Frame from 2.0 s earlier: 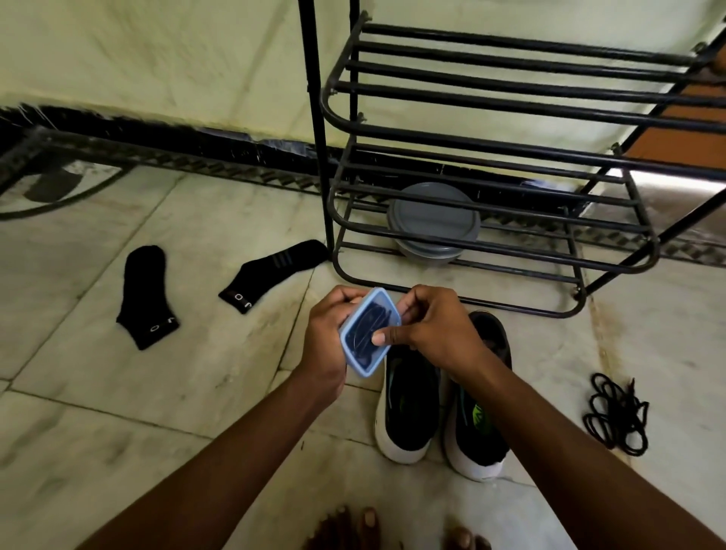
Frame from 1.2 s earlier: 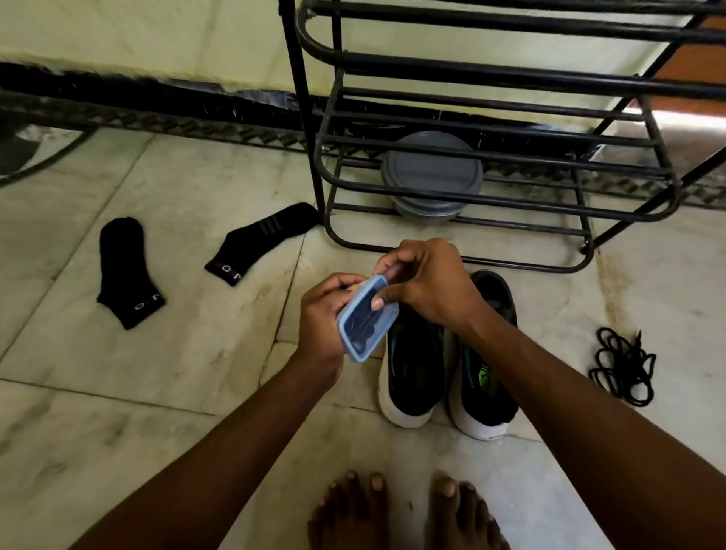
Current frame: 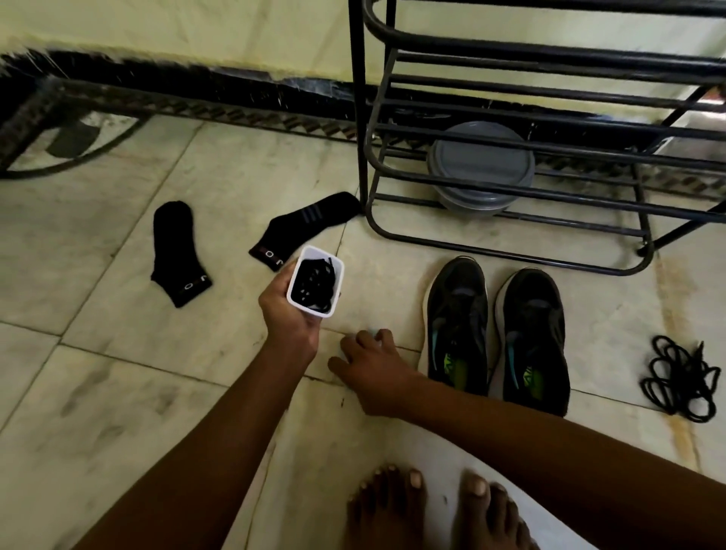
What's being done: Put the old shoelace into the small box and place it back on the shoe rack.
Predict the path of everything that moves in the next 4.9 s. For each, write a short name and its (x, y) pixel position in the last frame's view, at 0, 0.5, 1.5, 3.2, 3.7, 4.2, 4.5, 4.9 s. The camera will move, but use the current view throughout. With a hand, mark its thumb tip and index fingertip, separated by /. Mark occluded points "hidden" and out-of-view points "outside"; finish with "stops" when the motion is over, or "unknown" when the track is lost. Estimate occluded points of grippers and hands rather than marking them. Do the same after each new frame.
small white plastic box: (315, 282) (326, 302) (326, 315) (352, 308) (353, 302) (355, 297) (362, 300) (398, 311)
light blue plastic lid: (369, 347) (362, 370) (362, 370) (359, 286) (358, 281) (360, 288) (367, 292) (401, 305)
black shoelace: (314, 285) (325, 302) (371, 276) (394, 261) stops
black shoelace: (314, 285) (325, 302) (370, 276) (387, 261) stops
left hand: (296, 269)/(314, 261) (309, 288)/(322, 280) (313, 301)/(322, 298) (347, 288)/(361, 281) (344, 281)/(362, 275) (343, 276)/(365, 277) (347, 266)/(361, 274) (377, 274)/(398, 285)
right hand: (365, 388)/(339, 358) (357, 352)/(355, 338) (384, 278)/(380, 272) (361, 284)/(350, 264) (366, 298)/(351, 278) (364, 310)/(353, 288) (373, 299)/(363, 295) (403, 249)/(397, 279)

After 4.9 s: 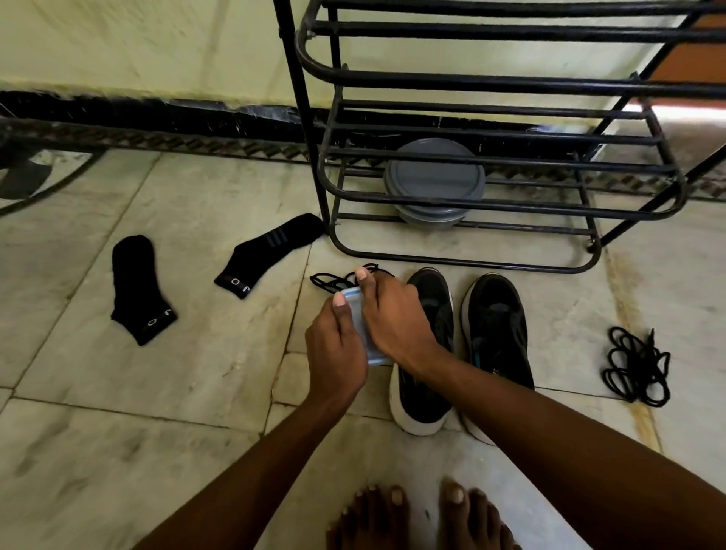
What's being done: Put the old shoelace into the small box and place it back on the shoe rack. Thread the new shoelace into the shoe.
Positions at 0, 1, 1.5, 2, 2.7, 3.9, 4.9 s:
small white plastic box: (363, 329) (491, 247) (593, 170) (613, 147) (625, 143) stops
light blue plastic lid: (363, 324) (498, 241) (603, 162) (620, 140) (633, 135) (626, 138) (626, 138)
black shoelace: (346, 279) (346, 279) hidden hidden hidden (350, 304) (363, 252)
left hand: (337, 296)/(360, 304) (505, 287)/(477, 212) (606, 201)/(574, 139) (606, 173)/(605, 110) (614, 164)/(606, 116) (346, 361)/(346, 340) (300, 263)/(306, 259)
right hand: (361, 269)/(360, 298) (515, 236)/(536, 234) (624, 186)/(640, 158) (639, 163)/(649, 143) (646, 192)/(650, 186) (392, 294)/(386, 286) (439, 253)/(428, 249)

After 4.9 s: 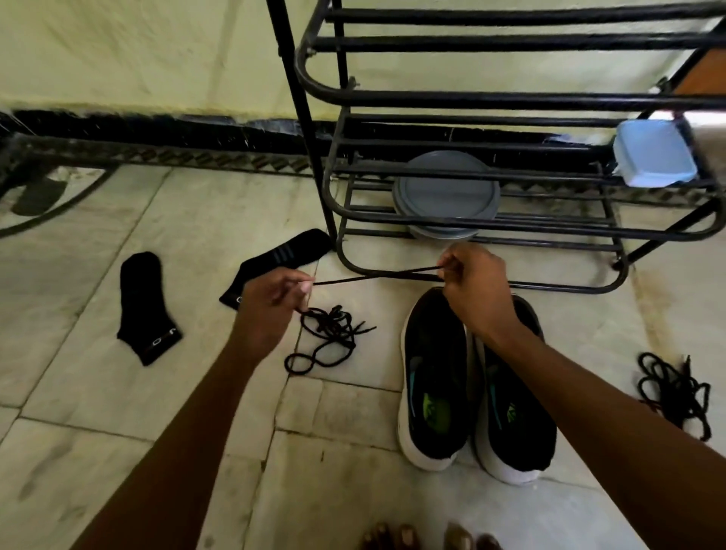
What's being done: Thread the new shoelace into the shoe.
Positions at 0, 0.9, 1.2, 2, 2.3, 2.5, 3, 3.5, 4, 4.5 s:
black shoelace: (369, 276) (400, 287) (411, 273) (477, 277) (417, 287) (419, 295) (462, 280) (491, 278) (487, 287) (497, 289)
left hand: (304, 285)/(309, 281) (353, 272)/(358, 267) (344, 262)/(347, 252) (306, 237)/(310, 233) (366, 258)/(370, 258) (403, 273)/(404, 271) (433, 268)/(431, 267) (457, 272)/(461, 268) (416, 293)/(436, 280) (430, 273)/(435, 274)
right hand: (450, 275)/(438, 271) (425, 272)/(429, 258) (423, 263)/(428, 282) (486, 246)/(481, 265) (435, 294)/(431, 264) (419, 291)/(417, 267) (457, 279)/(455, 287) (461, 287)/(462, 272) (492, 273)/(485, 284) (498, 277)/(494, 285)

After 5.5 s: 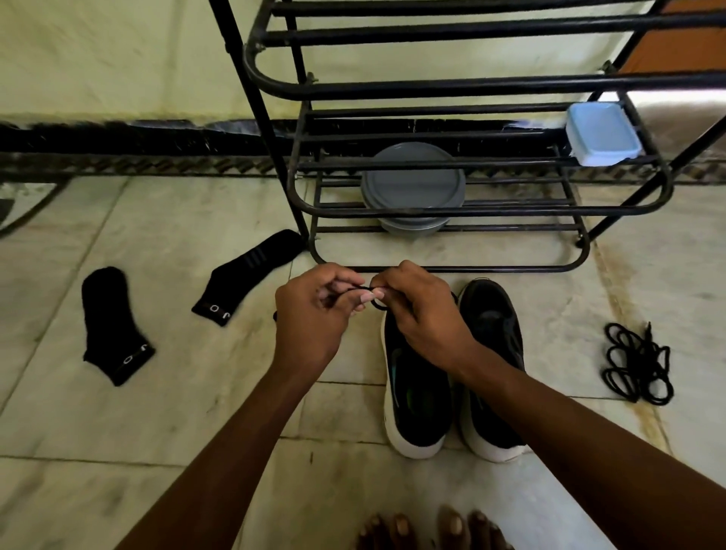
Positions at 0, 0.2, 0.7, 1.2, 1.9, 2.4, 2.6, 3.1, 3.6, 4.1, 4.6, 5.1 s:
black shoelace: (372, 293) (376, 296) (381, 304) (361, 291) (340, 339) (352, 318) (342, 304) (338, 296) (378, 328) (352, 288) (348, 294) (368, 308)
left hand: (365, 292)/(361, 283) (372, 293)/(367, 289) (370, 287)/(362, 289) (345, 269)/(352, 277) (324, 299)/(335, 284) (346, 305)/(353, 310) (326, 285)/(334, 288) (326, 270)/(334, 269) (376, 309)/(385, 316) (339, 272)/(357, 271) (342, 258)/(359, 274) (366, 287)/(381, 298)
right hand: (380, 286)/(375, 290) (382, 288)/(375, 288) (377, 305)/(385, 307) (368, 297)/(379, 317) (375, 342)/(376, 340) (385, 294)/(389, 301) (366, 326)/(378, 335) (361, 330)/(379, 342) (388, 296)/(395, 304) (366, 289)/(376, 304) (366, 313)/(373, 331) (379, 297)/(396, 309)

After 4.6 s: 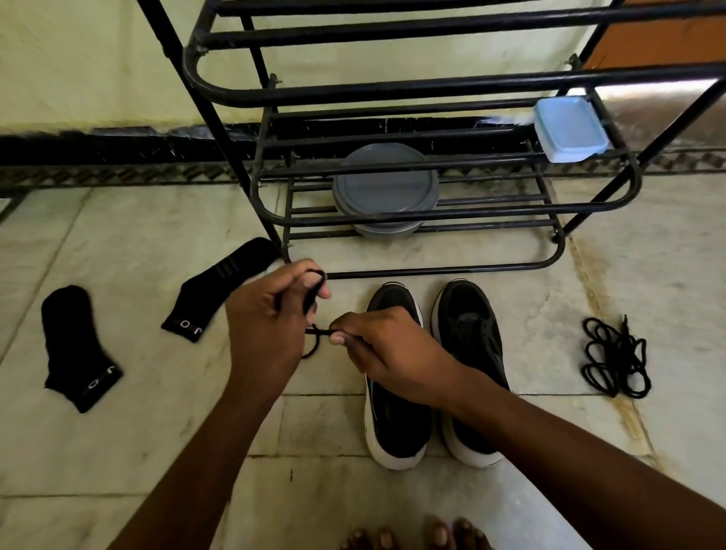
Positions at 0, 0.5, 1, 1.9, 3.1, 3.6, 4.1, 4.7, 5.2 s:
black shoelace: (314, 308) (338, 321) (335, 328) (319, 339) (318, 319) (319, 278) (439, 406) (443, 368) (436, 363)
left hand: (305, 271)/(324, 288) (334, 299)/(351, 310) (332, 307)/(337, 303) (299, 285)/(301, 294) (292, 268)/(283, 275) (295, 257)/(313, 264) (435, 448)/(427, 442) (396, 335)/(399, 330) (399, 335)/(400, 330)
right hand: (335, 327)/(343, 345) (348, 310)/(367, 320) (353, 317)/(373, 323) (349, 360)/(358, 316) (366, 359)/(347, 319) (338, 283)/(325, 302) (448, 263)/(446, 267) (419, 324)/(414, 325) (413, 323)/(418, 321)

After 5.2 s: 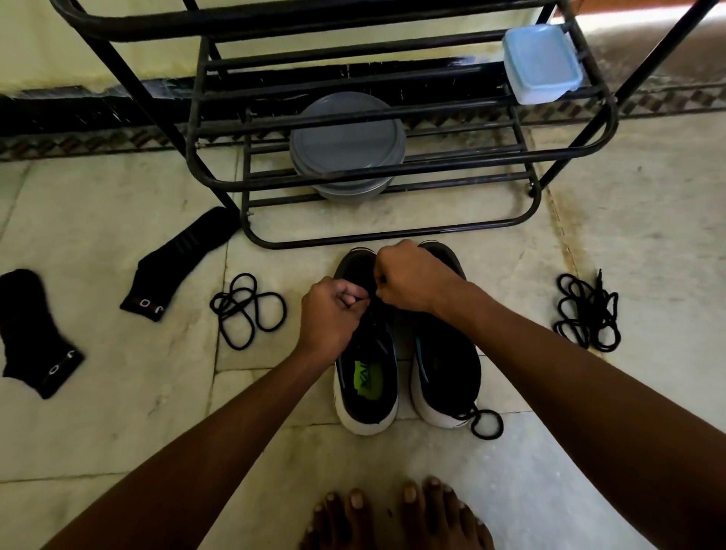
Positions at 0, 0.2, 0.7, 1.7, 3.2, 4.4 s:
black shoelace: (403, 329) (398, 325) (397, 323) (313, 311) (377, 314) (352, 320)
left hand: (365, 303)/(366, 297) (366, 304)/(367, 296) (367, 301)/(367, 297) (252, 278)/(254, 279) (430, 369)/(441, 334) (367, 330)/(348, 305)
right hand: (379, 290)/(384, 287) (376, 292)/(383, 286) (376, 291)/(388, 292) (363, 257)/(366, 264) (362, 265)/(366, 272) (364, 266)/(366, 274)

